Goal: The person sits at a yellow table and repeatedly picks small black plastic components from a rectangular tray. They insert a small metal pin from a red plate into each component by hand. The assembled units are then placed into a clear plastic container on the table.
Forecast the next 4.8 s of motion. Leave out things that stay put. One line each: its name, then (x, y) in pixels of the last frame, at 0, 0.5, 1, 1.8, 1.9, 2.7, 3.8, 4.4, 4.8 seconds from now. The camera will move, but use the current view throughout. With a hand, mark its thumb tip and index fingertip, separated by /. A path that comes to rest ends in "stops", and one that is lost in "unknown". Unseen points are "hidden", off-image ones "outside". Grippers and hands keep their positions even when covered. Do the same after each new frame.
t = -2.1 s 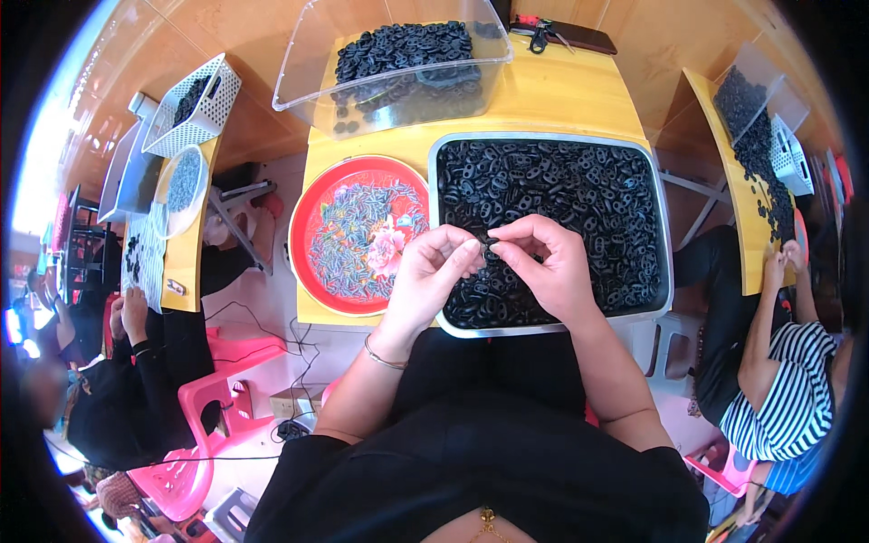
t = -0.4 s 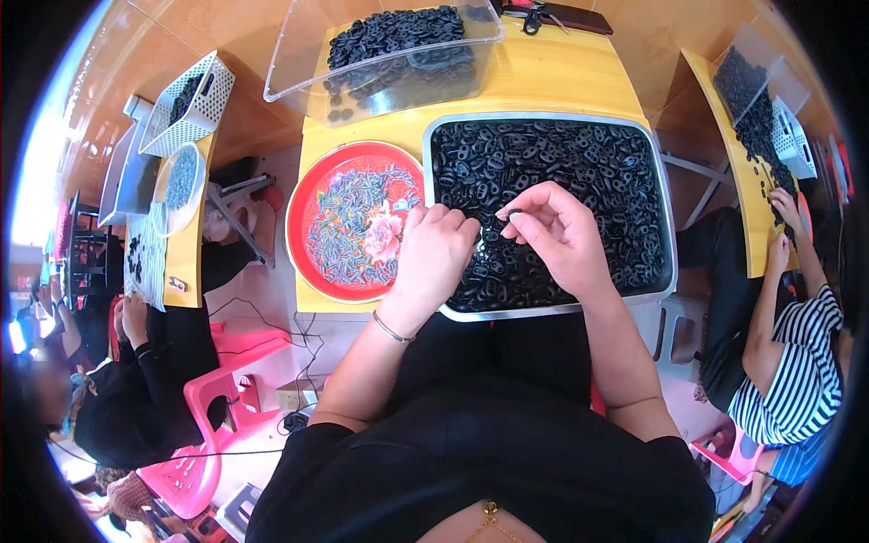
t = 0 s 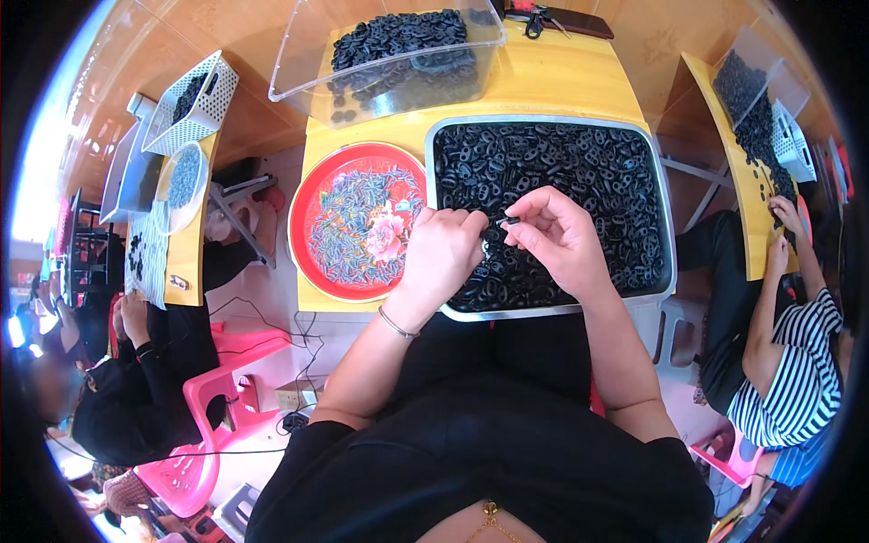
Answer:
black plastic buckle frame: (511, 220) (498, 232) (499, 221) (498, 223) (498, 223) (497, 228) (502, 244) hidden hidden
black plastic buckle piece: hidden (477, 230) (480, 220) (485, 219) (485, 219) (492, 226) (500, 244) hidden hidden
left hand: (475, 237)/(479, 233) (476, 233)/(478, 219) (470, 225)/(466, 211) (475, 231)/(469, 215) (476, 232)/(469, 215) (484, 238)/(480, 224) (491, 247)/(490, 214) (393, 169)/(392, 163) (390, 204)/(400, 193)
right hand: (513, 229)/(513, 216) (509, 235)/(504, 218) (512, 227)/(504, 209) (506, 232)/(506, 217) (506, 232)/(506, 217) (502, 237)/(504, 223) (495, 264)/(496, 235) (514, 232)/(505, 218) (530, 212)/(522, 201)

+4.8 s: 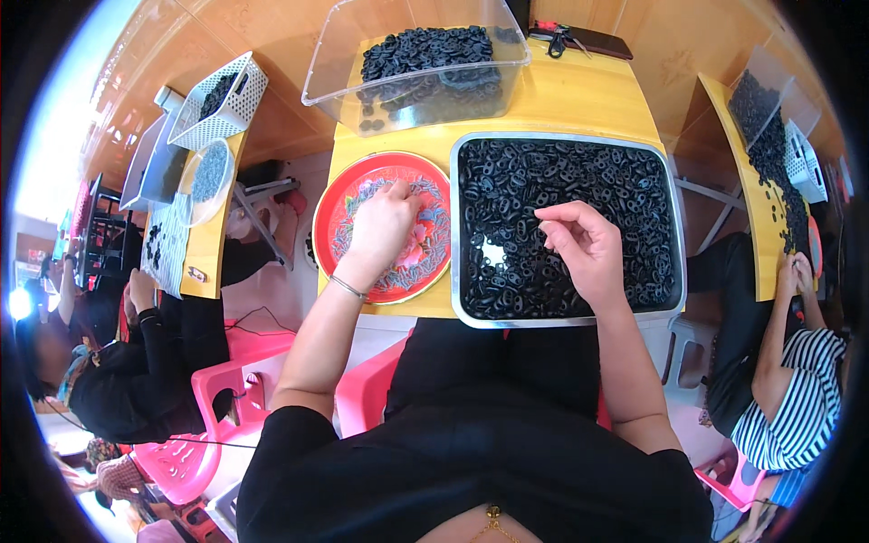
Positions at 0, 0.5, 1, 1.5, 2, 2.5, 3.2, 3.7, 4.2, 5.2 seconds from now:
small metal pin: hidden (452, 198) (474, 211) (480, 212) (490, 211) (503, 229) (506, 242) (507, 240) (506, 246) hidden
left hand: (413, 212)/(423, 203) (442, 207)/(439, 203) (465, 211)/(465, 202) (470, 212)/(470, 207) (478, 220)/(485, 209) (490, 244)/(496, 232) (499, 250)/(494, 221) (498, 247)/(491, 217) (499, 251)/(495, 221) (501, 245)/(502, 247)
right hand: (547, 225)/(540, 214) (535, 231)/(529, 221) (520, 231)/(512, 225) (514, 237)/(514, 231) (512, 241)/(509, 236) (515, 244)/(510, 228) (516, 250)/(514, 239) stops

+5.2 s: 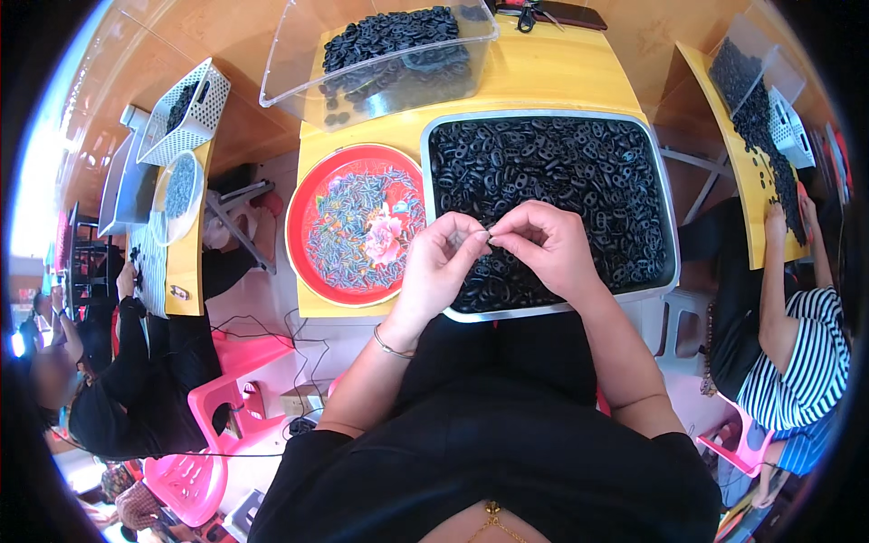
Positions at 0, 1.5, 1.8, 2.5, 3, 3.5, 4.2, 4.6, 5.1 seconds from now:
black plastic buckle frame: (490, 236) (501, 229) (502, 232) (500, 230) (498, 232) (500, 236) (498, 238) (494, 241) (497, 258)
black plastic buckle piece: hidden (483, 228) (486, 229) (487, 226) (489, 230) (493, 233) (493, 236) (491, 238) (497, 258)
left hand: (482, 234)/(484, 236) (478, 236)/(478, 210) (481, 238)/(477, 217) (480, 237)/(478, 214) (483, 242)/(482, 219) (486, 248)/(484, 223) (487, 252)/(487, 230) (481, 243)/(479, 214) (488, 257)/(488, 223)
right hand: (501, 241)/(497, 228) (512, 233)/(507, 220) (509, 236)/(504, 223) (506, 235)/(505, 223) (504, 238)/(505, 228) (506, 238)/(507, 228) (505, 244)/(507, 235) (501, 259)/(494, 225) (496, 281)/(491, 250)

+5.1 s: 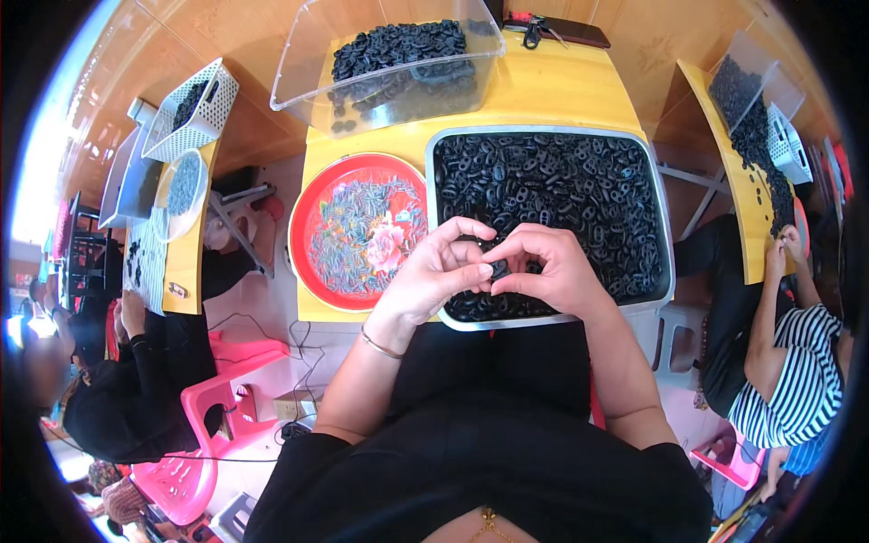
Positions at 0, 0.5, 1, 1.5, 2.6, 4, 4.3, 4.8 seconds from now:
black plastic buckle frame: (497, 267) (501, 264) (496, 253) (497, 255) (376, 14) hidden hidden hidden
black plastic buckle piece: (497, 267) (501, 264) (496, 253) (497, 255) (376, 14) hidden hidden hidden
left hand: (488, 266)/(489, 233) (479, 253)/(485, 248) (488, 250)/(481, 230) (481, 250)/(476, 228) (365, 31)/(362, 21) (401, 208)/(397, 204) (389, 209)/(386, 205) (458, 224)/(460, 205)
right hand: (495, 289)/(492, 259) (506, 267)/(502, 250) (501, 260)/(485, 233) (493, 274)/(492, 242) (526, 230)/(521, 220) unknown

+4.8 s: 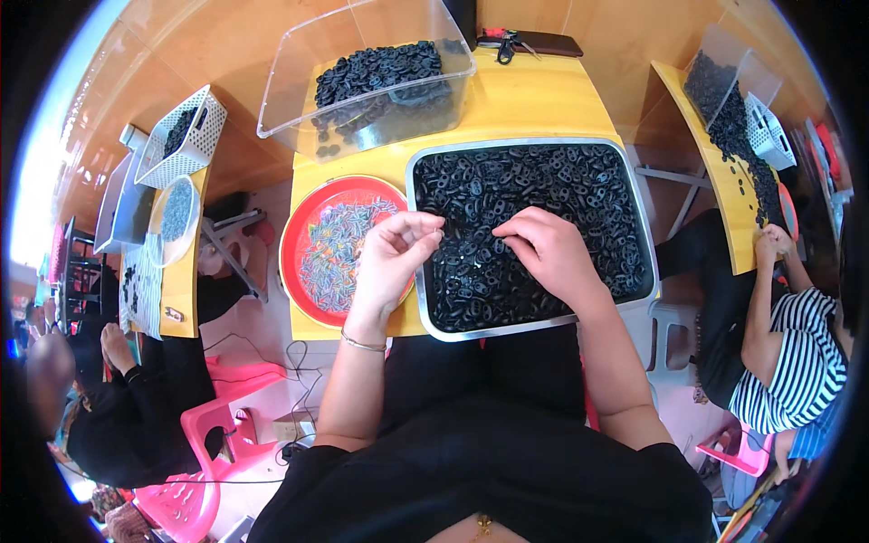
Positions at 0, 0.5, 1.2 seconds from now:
small metal pin: (443, 228) (444, 235) (468, 245)
left hand: (438, 239)/(438, 220) (437, 240)/(438, 231) (459, 250)/(464, 239)

